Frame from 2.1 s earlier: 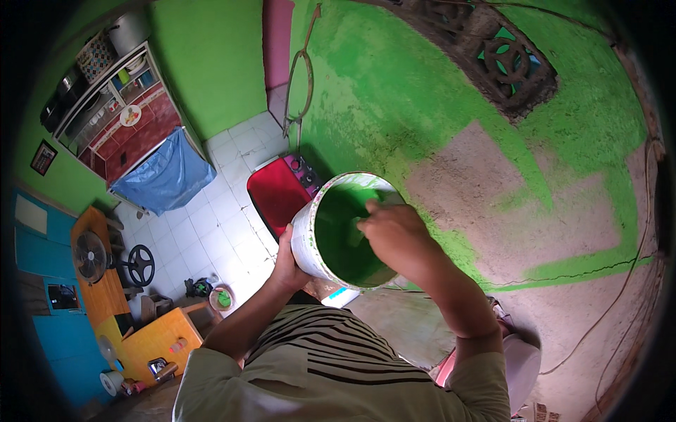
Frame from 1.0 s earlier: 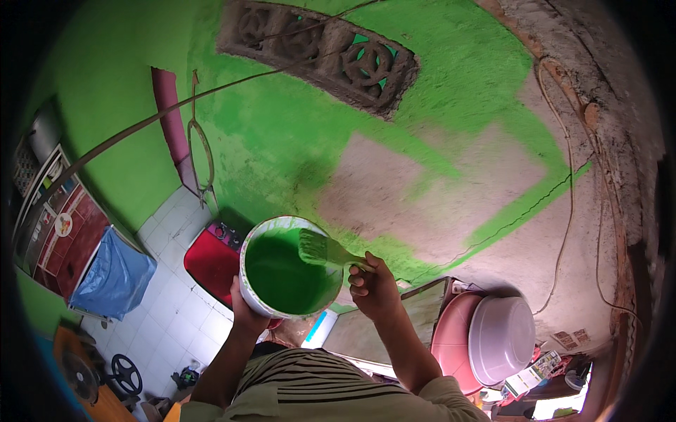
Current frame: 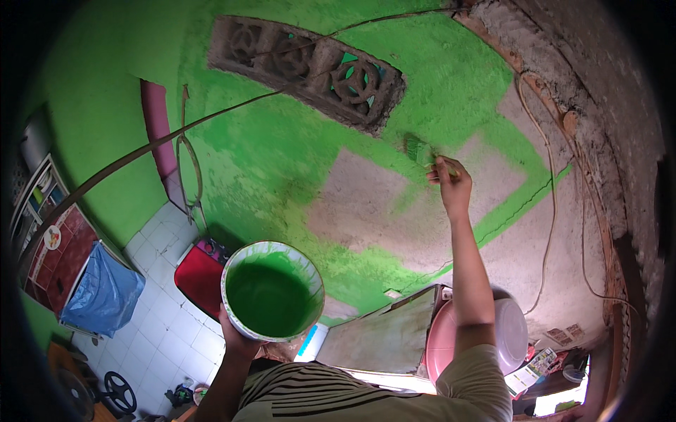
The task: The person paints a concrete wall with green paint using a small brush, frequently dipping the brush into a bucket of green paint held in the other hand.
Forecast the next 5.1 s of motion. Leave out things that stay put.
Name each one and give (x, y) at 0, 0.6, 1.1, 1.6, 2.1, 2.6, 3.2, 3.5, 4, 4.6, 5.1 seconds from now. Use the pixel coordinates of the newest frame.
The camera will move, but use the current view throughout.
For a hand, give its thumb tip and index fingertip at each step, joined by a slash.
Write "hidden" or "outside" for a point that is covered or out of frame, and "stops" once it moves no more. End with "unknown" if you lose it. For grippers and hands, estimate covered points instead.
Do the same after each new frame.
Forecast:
white bucket of green paint: (272, 291) (264, 291) (261, 293) (260, 292) (260, 294) (259, 294) (266, 295) (271, 294) (267, 294) (269, 294) (272, 291)
small green paintbrush: (425, 155) (404, 160) (428, 100) (399, 134) (389, 147) (445, 69) (440, 128) (426, 149) (461, 120) (459, 133) (414, 191)
right hand: (441, 159)/(438, 157) (402, 178)/(405, 175) (429, 121)/(432, 119) (402, 149)/(402, 149) (385, 158)/(389, 154) (444, 90)/(447, 86) (446, 141)/(448, 140) (429, 168)/(429, 168) (459, 142)/(460, 136) (464, 143)/(466, 140) (420, 196)/(423, 196)

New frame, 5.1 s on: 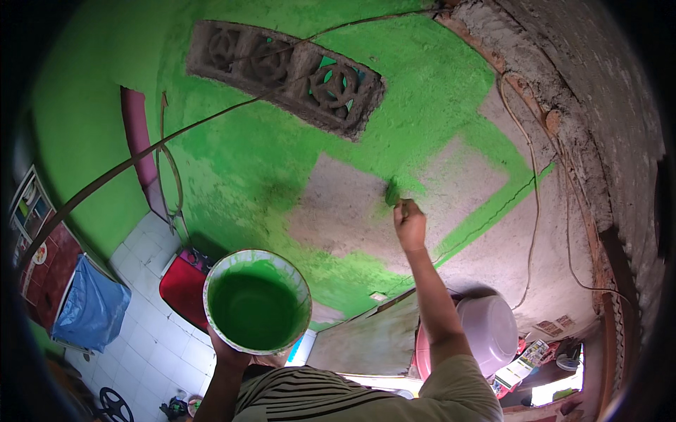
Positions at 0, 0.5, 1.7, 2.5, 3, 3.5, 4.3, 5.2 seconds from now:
white bucket of green paint: (257, 302) (265, 302) (271, 301) (261, 302) (246, 302) (246, 304) (239, 301) (259, 302)
small green paintbrush: (395, 195) (436, 149) (425, 145) (427, 91) (395, 89) (382, 59) (418, 98) (426, 162)
left hand: (219, 313)/(238, 298) (230, 311)/(246, 297) (231, 307)/(250, 293) (219, 311)/(239, 297) (215, 317)/(230, 299) (224, 316)/(231, 304) (209, 314)/(228, 297) (222, 313)/(241, 297)
right hand: (401, 200)/(404, 200) (432, 171)/(436, 168) (429, 161)/(430, 164) (429, 106)/(425, 104) (400, 96)/(400, 93) (383, 73)/(383, 70) (425, 113)/(424, 106) (431, 180)/(430, 178)

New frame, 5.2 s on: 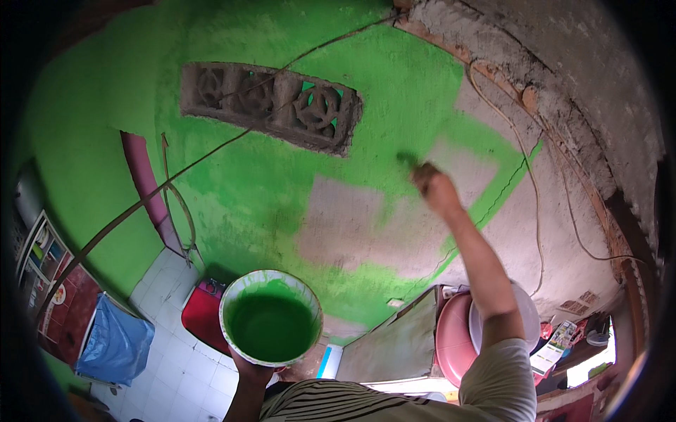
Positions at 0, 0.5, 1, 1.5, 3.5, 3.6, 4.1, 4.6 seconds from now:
white bucket of green paint: (270, 318) (277, 314) (300, 312) (301, 310) (280, 308) (283, 307) (284, 308) (290, 308)
small green paintbrush: (412, 165) (391, 187) (305, 300) (310, 290) (509, 139) (508, 135) (464, 100) (527, 167)
left hand: (237, 330)/(253, 314) (252, 328)/(259, 311) (247, 320)/(268, 306) (245, 320)/(269, 307) (261, 332)/(257, 313) (262, 331)/(258, 312) (246, 328)/(266, 305) (247, 320)/(269, 310)
right hand: (420, 180)/(418, 179) (401, 200)/(402, 195) (311, 296)/(317, 295) (331, 276)/(329, 281) (510, 146)/(510, 144) (505, 141)/(506, 139) (468, 113)/(469, 110) (521, 176)/(525, 173)

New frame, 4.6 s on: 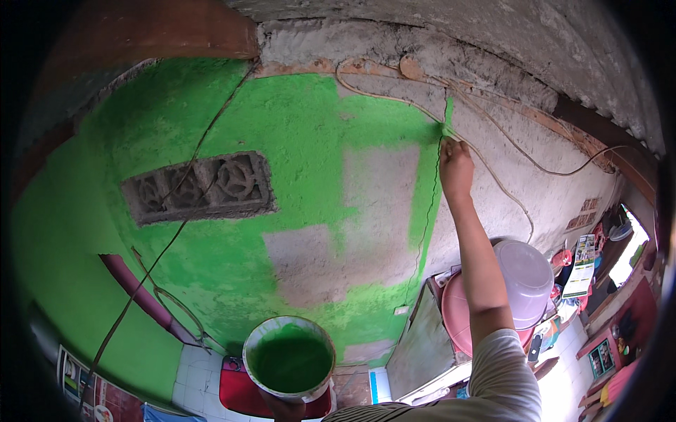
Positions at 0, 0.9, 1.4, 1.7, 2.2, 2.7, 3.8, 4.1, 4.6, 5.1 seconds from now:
white bucket of green paint: (289, 358) hidden hidden hidden hidden hidden (276, 365) (276, 365) (270, 365) (267, 364)
small green paintbrush: (446, 132) (401, 113) (293, 93) (335, 101) (345, 116) (341, 149) (351, 115) (381, 116) (352, 127) (332, 149)
right hand: (444, 144)/(448, 138) (387, 130)/(391, 124) (305, 120)/(299, 101) (336, 128)/(334, 112) (344, 134)/(344, 124) (350, 160)/(353, 157) (358, 120)/(359, 120) (390, 118)/(385, 119) (374, 128)/(366, 130) (342, 166)/(344, 158)

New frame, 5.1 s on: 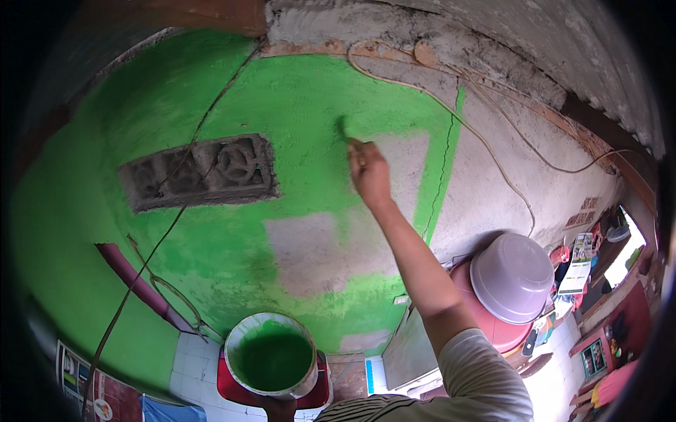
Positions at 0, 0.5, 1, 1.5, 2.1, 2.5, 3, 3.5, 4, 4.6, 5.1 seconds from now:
white bucket of green paint: (270, 354) (280, 356) (297, 355) (315, 352) (310, 342) (314, 335) (314, 330) (315, 325) (291, 336) stops
small green paintbrush: (345, 133) (439, 146) (317, 260) (304, 327) (321, 322) (336, 312) (346, 304) (377, 229) (406, 82) (458, 88) (430, 81)
left hand: (259, 385)/(261, 370) (261, 380)/(271, 364) (270, 369)/(275, 352) (271, 373)/(288, 354) (267, 361)/(284, 342) (272, 354)/(289, 337) unknown
right hand: (356, 151)/(357, 143) (437, 159)/(440, 154) (343, 254)/(337, 249) (304, 349)/(313, 343) (340, 304)/(334, 307) (370, 291)/(361, 300) (384, 291)/(371, 295) (422, 237)/(406, 233) (430, 89)/(424, 89) (464, 94)/(461, 95) (448, 88)/(440, 91)

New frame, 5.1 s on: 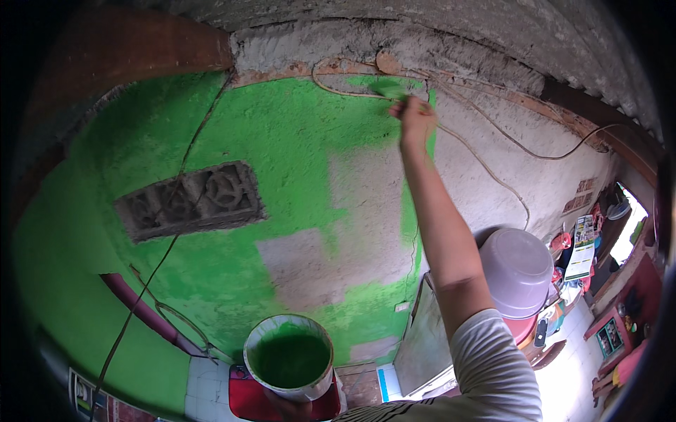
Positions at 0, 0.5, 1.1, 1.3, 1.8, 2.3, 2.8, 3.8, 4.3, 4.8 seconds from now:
white bucket of green paint: (288, 357) (289, 354) (300, 351) (296, 353) (299, 352) (299, 352) (304, 352) (299, 353) (303, 353) (296, 359)
small green paintbrush: (392, 91) (373, 96) (434, 96) (432, 112) (399, 90) (417, 98) (430, 108) (438, 92) (437, 96) (368, 86)
left hand: (298, 390)/(264, 373) (302, 387)/(267, 371) (308, 385)/(276, 368) (309, 385)/(278, 369) (308, 386)/(278, 371) (310, 384)/(278, 372) (313, 384)/(278, 374) (293, 385)/(280, 364) (265, 379)/(283, 360) (263, 383)/(277, 366)
right hand: (410, 95)/(404, 99) (396, 98)/(390, 101) (452, 103)/(447, 105) (450, 112)/(447, 113) (420, 106)/(419, 95) (428, 107)/(432, 106) (440, 114)/(440, 111) (444, 97)/(445, 97) (441, 96)/(443, 94) (372, 103)/(371, 99)

